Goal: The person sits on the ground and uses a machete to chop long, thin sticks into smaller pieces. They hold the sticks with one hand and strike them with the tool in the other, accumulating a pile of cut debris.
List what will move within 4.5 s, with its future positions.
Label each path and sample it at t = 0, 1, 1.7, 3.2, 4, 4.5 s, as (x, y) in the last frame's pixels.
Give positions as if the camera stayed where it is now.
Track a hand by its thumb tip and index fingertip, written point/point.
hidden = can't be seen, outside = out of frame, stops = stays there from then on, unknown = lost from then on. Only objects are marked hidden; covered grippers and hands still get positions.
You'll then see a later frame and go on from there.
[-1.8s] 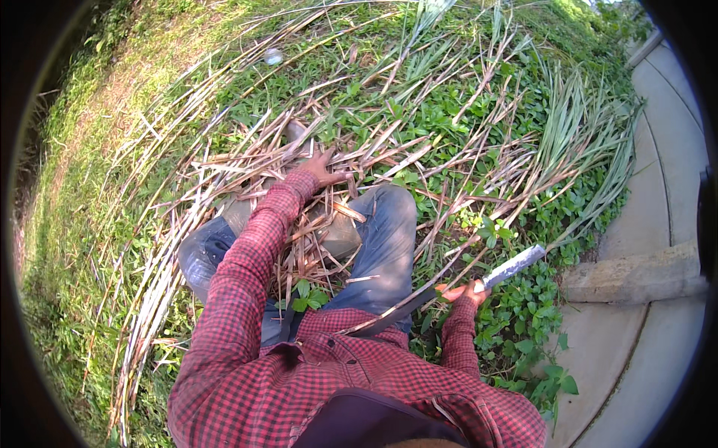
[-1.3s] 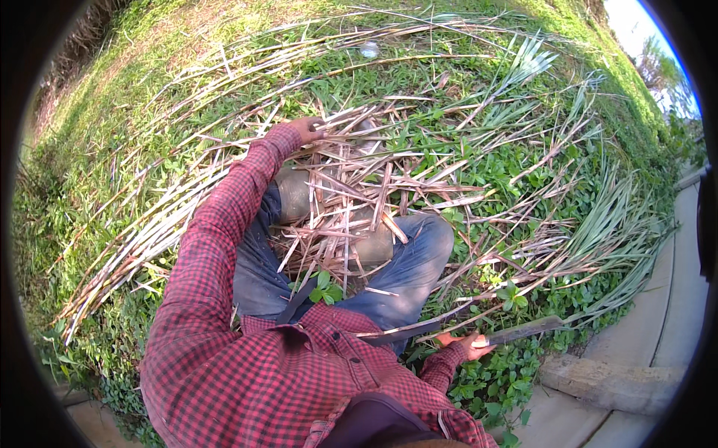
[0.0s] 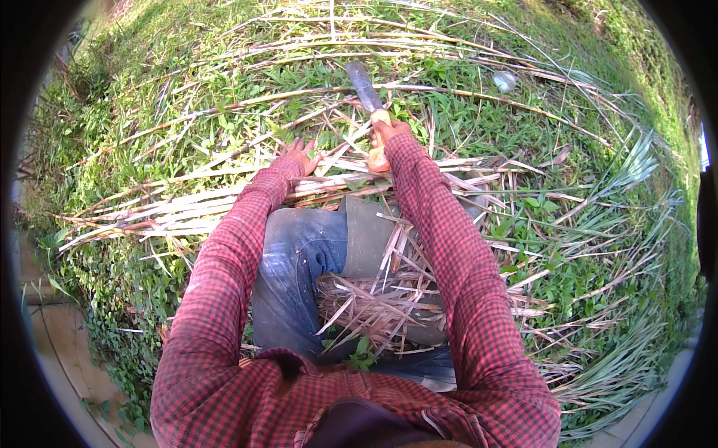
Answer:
machete with orange handle: (371, 104) (371, 62) (427, 150) (553, 293) (509, 310) (519, 276)
long thin cane stalk: (353, 44) outside (562, 200) (601, 386) (388, 221) (414, 197)
right hand: (373, 122)/(376, 126) (368, 87)/(373, 80) (416, 198)/(423, 183) (538, 303)/(536, 299) (490, 330)/(489, 323) (503, 285)/(497, 283)

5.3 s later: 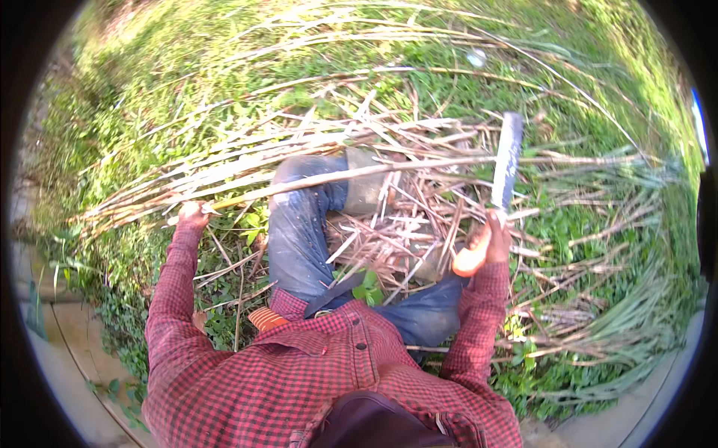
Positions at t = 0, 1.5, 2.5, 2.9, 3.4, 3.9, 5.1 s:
machete with orange handle: (501, 194) (448, 206) (468, 209) (483, 210) (531, 197) (508, 196) (469, 193)
long thin cane stalk: (365, 170) (423, 157) (431, 157) (437, 166) (454, 149) (452, 147) (450, 143)
left hand: (209, 206)/(203, 204) (219, 173)/(222, 163) (281, 144)/(284, 131) (306, 164)/(308, 152) (301, 172)/(295, 166) (306, 184)/(290, 193) (317, 175)/(298, 192)
right hand: (491, 217)/(485, 215) (444, 230)/(443, 227) (469, 230)/(465, 229) (471, 226)/(468, 226) (517, 206)/(513, 208) (492, 209)/(485, 209) (456, 207)/(454, 207)

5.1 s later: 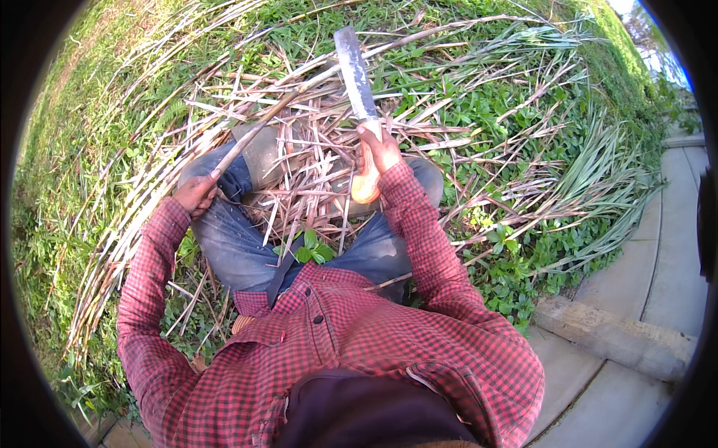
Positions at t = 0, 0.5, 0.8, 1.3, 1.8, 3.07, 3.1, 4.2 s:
machete with orange handle: (365, 111) (337, 130) (333, 133) (317, 125) (299, 126) (322, 124) (334, 118) (403, 43)
long thin cane stalk: (325, 75) (274, 133) (276, 130) (248, 107) (256, 94) (268, 98) (267, 100) (276, 32)
left hand: (215, 170)/(206, 196) (164, 239)/(153, 231) (139, 308)/(145, 300) (113, 241)/(112, 234) (126, 192)/(126, 181) (149, 185)/(153, 181) (150, 184)/(153, 180) (80, 193)/(92, 180)
right hand: (357, 130)/(357, 131) (337, 150)/(338, 151) (334, 153)/(335, 154) (316, 147)/(317, 151) (299, 150)/(300, 151) (317, 142)/(319, 144) (324, 137)/(325, 141) (400, 58)/(398, 65)

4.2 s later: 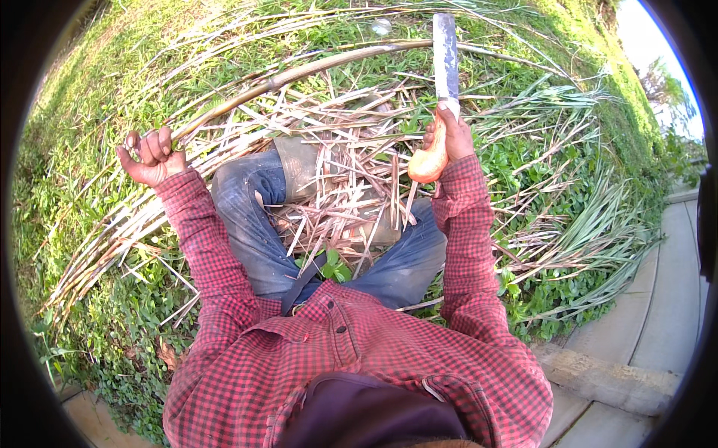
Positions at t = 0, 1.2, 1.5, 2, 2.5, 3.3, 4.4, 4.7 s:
machete with orange handle: (448, 93) (407, 95) (358, 118) (296, 165) (350, 167) (359, 162) (412, 160) (363, 173)
long thin cane stalk: (342, 58) (360, 54) (352, 64) (336, 63) (457, 52) (431, 84) (367, 119) (359, 115)
left hand: (115, 153)/(130, 145) (134, 136)/(146, 139) (139, 145)/(150, 148) (135, 138)/(148, 143) (130, 137)/(142, 142) (144, 119)/(159, 119) (153, 143)/(176, 130) (165, 150)/(184, 139)
right hand: (444, 107)/(439, 112) (394, 115)/(391, 120) (357, 148)/(354, 148) (312, 206)/(311, 198) (362, 208)/(358, 189) (347, 200)/(349, 187) (405, 175)/(402, 181) (365, 195)/(362, 197)

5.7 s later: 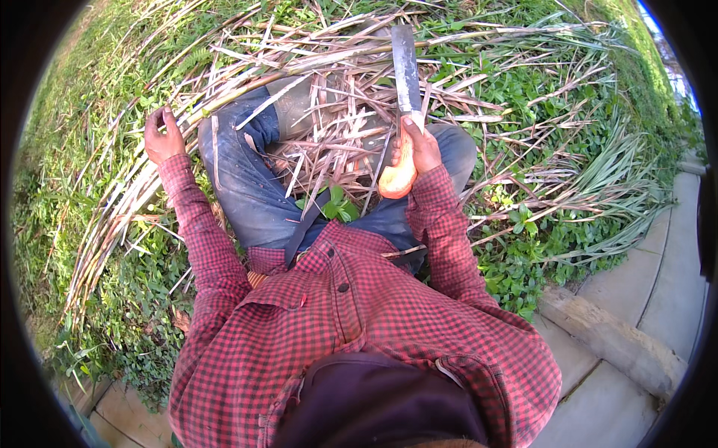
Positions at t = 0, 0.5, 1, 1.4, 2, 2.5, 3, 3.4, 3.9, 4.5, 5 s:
machete with orange handle: (409, 103) (421, 106) (460, 121) (427, 130) (369, 112) (333, 124) (450, 70) (333, 102) (371, 94) (382, 98) (380, 115)
long thin cane stalk: (331, 56) (351, 52) (403, 122) (379, 82) (371, 55) (377, 52) (323, 48) (310, 60) (327, 57) (333, 58) (340, 55)
left hand: (172, 105)/(169, 105) (221, 105)/(213, 97) (280, 184)/(275, 205) (255, 163)/(244, 153) (228, 146)/(218, 132) (223, 147)/(212, 141) (149, 179)/(145, 168) (152, 174)/(150, 170) (213, 111)/(200, 91) (254, 98)/(239, 91) (257, 94)/(239, 88)
right hand: (406, 119)/(401, 124) (419, 123)/(414, 129) (458, 135)/(452, 138) (424, 149)/(420, 152) (366, 137)/(365, 134) (337, 158)/(336, 153) (434, 83)/(435, 85) (344, 129)/(342, 121) (370, 115)/(372, 114) (382, 121)/(381, 119) (383, 137)/(381, 138)

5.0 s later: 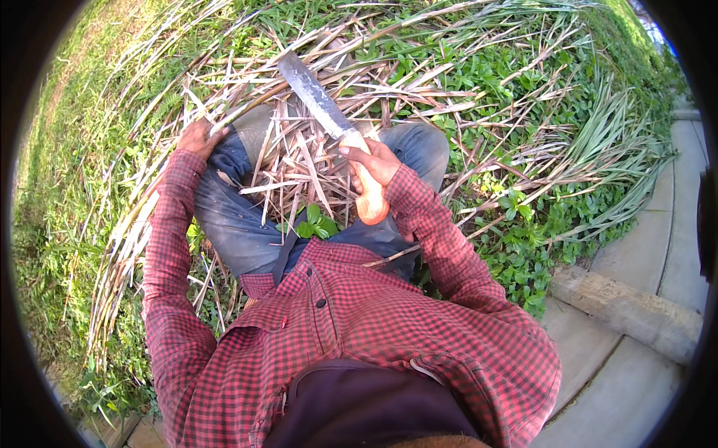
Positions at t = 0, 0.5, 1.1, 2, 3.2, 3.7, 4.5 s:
machete with orange handle: (339, 128) (346, 118) (383, 103) (398, 98) (443, 51) (420, 64) (301, 157)
long thin cane stalk: (297, 76) (291, 72) (301, 82) (322, 61) (315, 69) (320, 75) (306, 87)
left hand: (226, 130)/(210, 127) (221, 127)/(212, 119) (216, 125)/(212, 138) (158, 201)/(151, 196) (174, 198)/(162, 201) (182, 205)/(173, 205) (188, 209)/(178, 206)
right hand: (346, 149)/(346, 150) (352, 145)/(353, 142) (381, 129)/(381, 125) (400, 129)/(398, 127) (438, 56)/(438, 67) (415, 74)/(414, 86) (318, 178)/(318, 176)

